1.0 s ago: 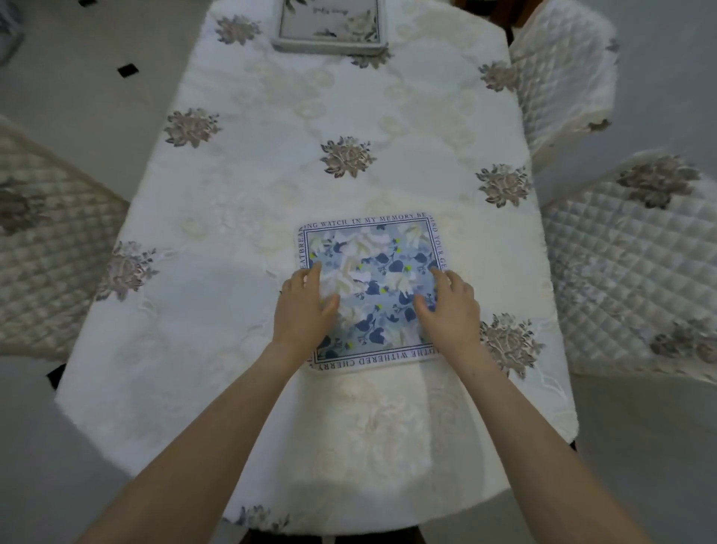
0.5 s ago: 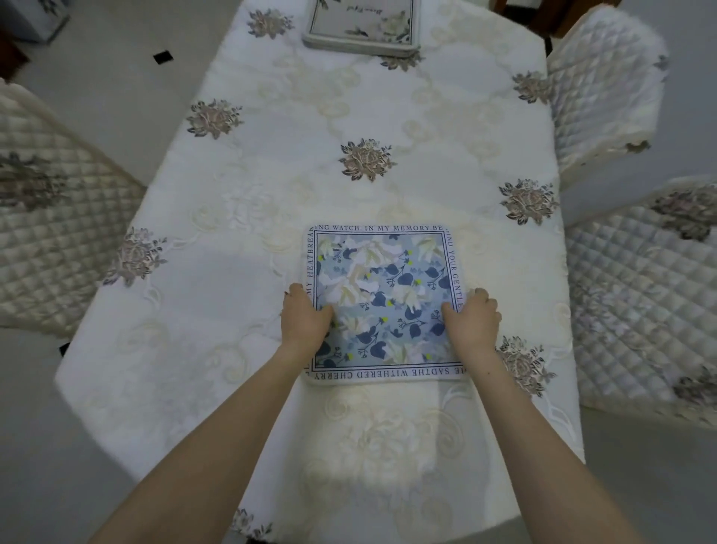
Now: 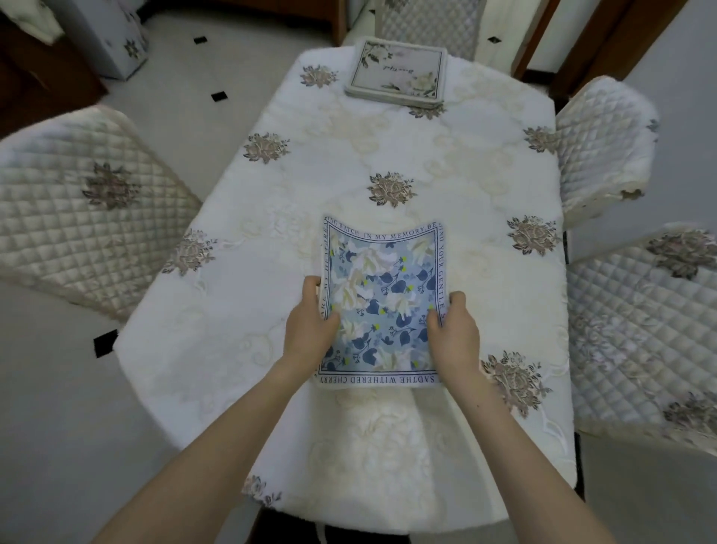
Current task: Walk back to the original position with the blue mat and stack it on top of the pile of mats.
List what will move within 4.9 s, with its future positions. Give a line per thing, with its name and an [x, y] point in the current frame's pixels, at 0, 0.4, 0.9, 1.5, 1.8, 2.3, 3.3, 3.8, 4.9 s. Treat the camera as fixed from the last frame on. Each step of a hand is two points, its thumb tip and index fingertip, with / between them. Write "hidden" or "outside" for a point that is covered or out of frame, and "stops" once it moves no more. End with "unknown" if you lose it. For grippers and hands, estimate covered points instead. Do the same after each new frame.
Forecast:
blue floral mat: [382, 308] [267, 356] outside outside outside outside outside [12, 11] outside
left hand: [334, 311]/[328, 288] [223, 372]/[208, 344] outside outside outside outside outside outside outside
right hand: [435, 309]/[442, 310] [313, 344]/[315, 341] [57, 412]/[65, 412] outside outside outside outside [42, 20]/[49, 5] outside

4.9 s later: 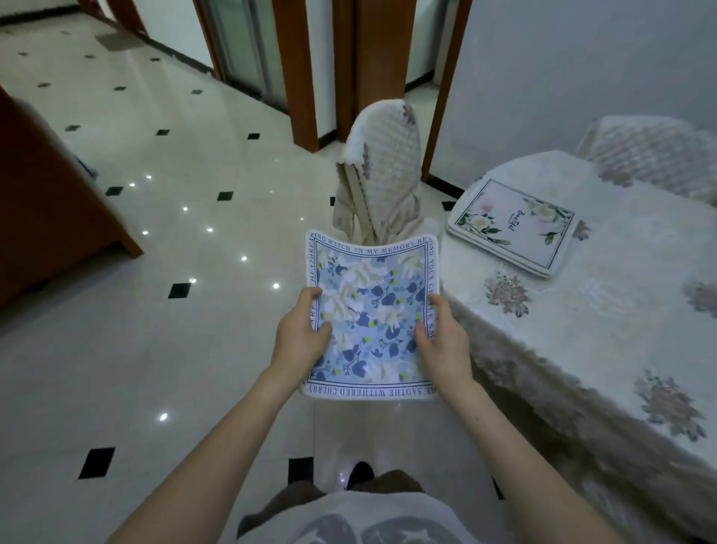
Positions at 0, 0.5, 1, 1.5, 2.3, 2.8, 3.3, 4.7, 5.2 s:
blue floral mat: [372, 319] [416, 240] [456, 199] [510, 200] [514, 220] [512, 222] [513, 218] [525, 216] [525, 215]
left hand: [326, 321]/[324, 293] [382, 231]/[387, 208] [431, 185]/[440, 167] [481, 189]/[488, 175] [478, 210]/[471, 195] [478, 211]/[464, 208] [480, 205]/[472, 203] [478, 244]/[482, 205] [482, 239]/[472, 200]
right hand: [421, 320]/[429, 295] [455, 253]/[469, 235] [487, 217]/[506, 207] [544, 216]/[560, 207] [555, 237]/[569, 232] [553, 242]/[560, 250] [553, 236]/[557, 243] [526, 265]/[564, 234] [542, 244]/[574, 248]

